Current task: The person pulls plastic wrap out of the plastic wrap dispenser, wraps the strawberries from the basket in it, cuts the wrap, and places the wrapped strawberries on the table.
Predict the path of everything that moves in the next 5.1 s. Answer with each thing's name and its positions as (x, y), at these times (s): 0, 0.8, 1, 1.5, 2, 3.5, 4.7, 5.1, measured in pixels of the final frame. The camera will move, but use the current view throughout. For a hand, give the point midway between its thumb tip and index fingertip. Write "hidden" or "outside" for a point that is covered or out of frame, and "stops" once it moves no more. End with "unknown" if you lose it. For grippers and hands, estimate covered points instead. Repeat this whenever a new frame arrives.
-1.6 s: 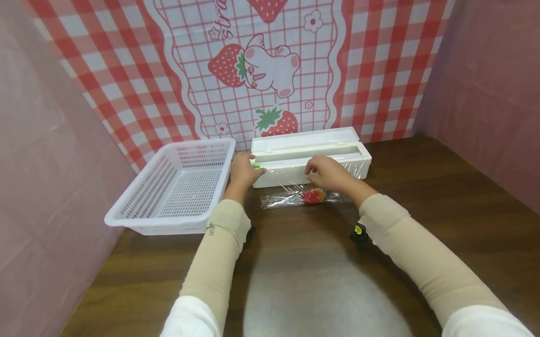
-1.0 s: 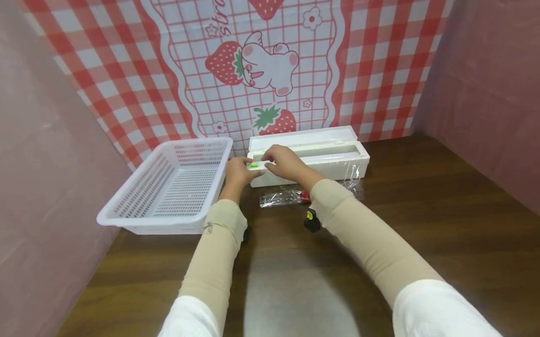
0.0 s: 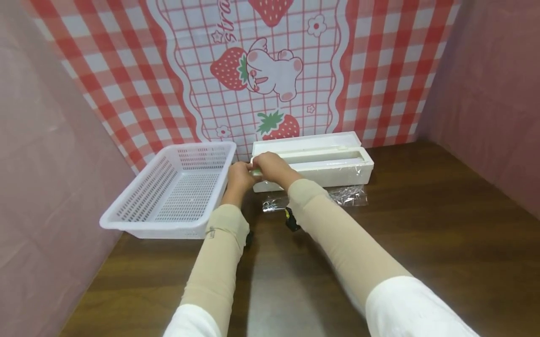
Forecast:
green sliding cutter tab: (256, 172) (264, 171) (269, 170) (272, 170) (275, 170) (289, 168) (304, 167) (307, 167)
right hand: (264, 173) (274, 170) (277, 169) (279, 169) (281, 169) (294, 168) (308, 166) (311, 167)

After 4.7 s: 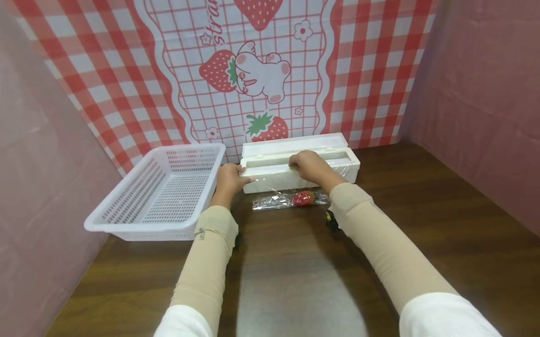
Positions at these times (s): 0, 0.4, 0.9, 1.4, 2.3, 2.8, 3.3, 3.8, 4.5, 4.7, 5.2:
green sliding cutter tab: (293, 168) (295, 167) (297, 167) (300, 167) (305, 166) (309, 166) (315, 165) (322, 165) (326, 163) stops
right hand: (297, 167) (299, 167) (301, 167) (303, 167) (308, 166) (313, 165) (318, 165) (325, 165) (329, 165) stops

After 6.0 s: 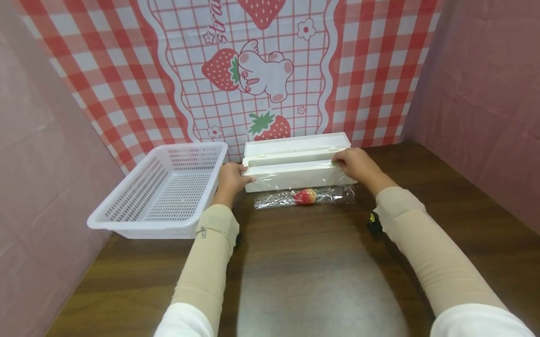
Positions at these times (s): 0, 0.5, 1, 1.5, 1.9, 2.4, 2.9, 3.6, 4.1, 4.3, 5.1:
green sliding cutter tab: (336, 163) (343, 162) (348, 162) (352, 160) (358, 161) stops
right hand: (339, 163) (346, 163) (352, 163) (356, 162) (362, 161) (360, 161) (323, 191) (312, 196) (310, 199) (312, 198) (315, 200)

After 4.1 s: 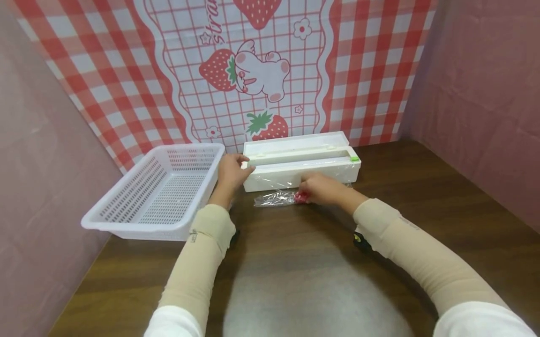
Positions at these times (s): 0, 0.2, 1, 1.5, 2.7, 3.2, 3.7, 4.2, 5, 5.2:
strawberry in clear plastic wrap: (303, 197) (301, 196) (306, 200) (306, 218) (307, 225) (307, 218) (309, 215) (307, 216) (306, 210) (308, 209)
right hand: (308, 197) (310, 196) (313, 198) (314, 217) (320, 224) (320, 212) (320, 214) (320, 212) (323, 193) (327, 189)

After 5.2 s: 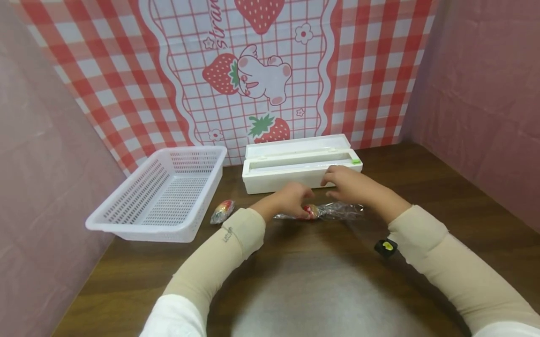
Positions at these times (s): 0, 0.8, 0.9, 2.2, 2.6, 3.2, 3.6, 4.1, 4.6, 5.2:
strawberry in clear plastic wrap: (310, 212) (314, 203) (315, 202) (316, 180) (314, 180) (314, 184) (317, 179) (314, 179) (311, 182) (310, 184)
left hand: (315, 207) (316, 205) (316, 204) (323, 184) (320, 182) (318, 182) (297, 170) (305, 175) stops
right hand: (329, 191) (331, 202) (331, 203) (323, 188) (324, 184) (322, 181) (330, 177) (326, 176) (322, 176) (325, 183)

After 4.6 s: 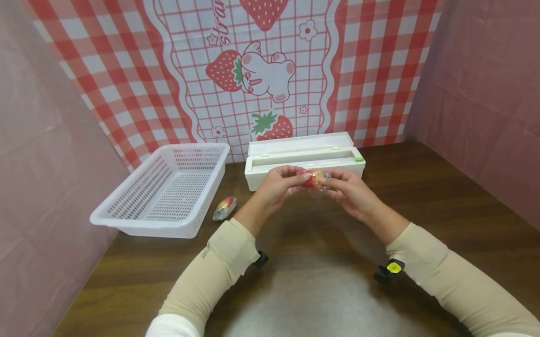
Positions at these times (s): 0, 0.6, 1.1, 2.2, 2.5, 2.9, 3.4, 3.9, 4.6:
strawberry in clear plastic wrap: (314, 180) (312, 182) (308, 182) (306, 186) (304, 189) (304, 190) (294, 193) (264, 205) (247, 200)
left hand: (311, 173) (309, 174) (307, 178) (308, 183) (311, 188) (312, 192) (299, 195) (271, 207) (249, 206)
right hand: (325, 174) (327, 181) (325, 180) (329, 179) (326, 180) (324, 184) (323, 187) (326, 195) (326, 196)

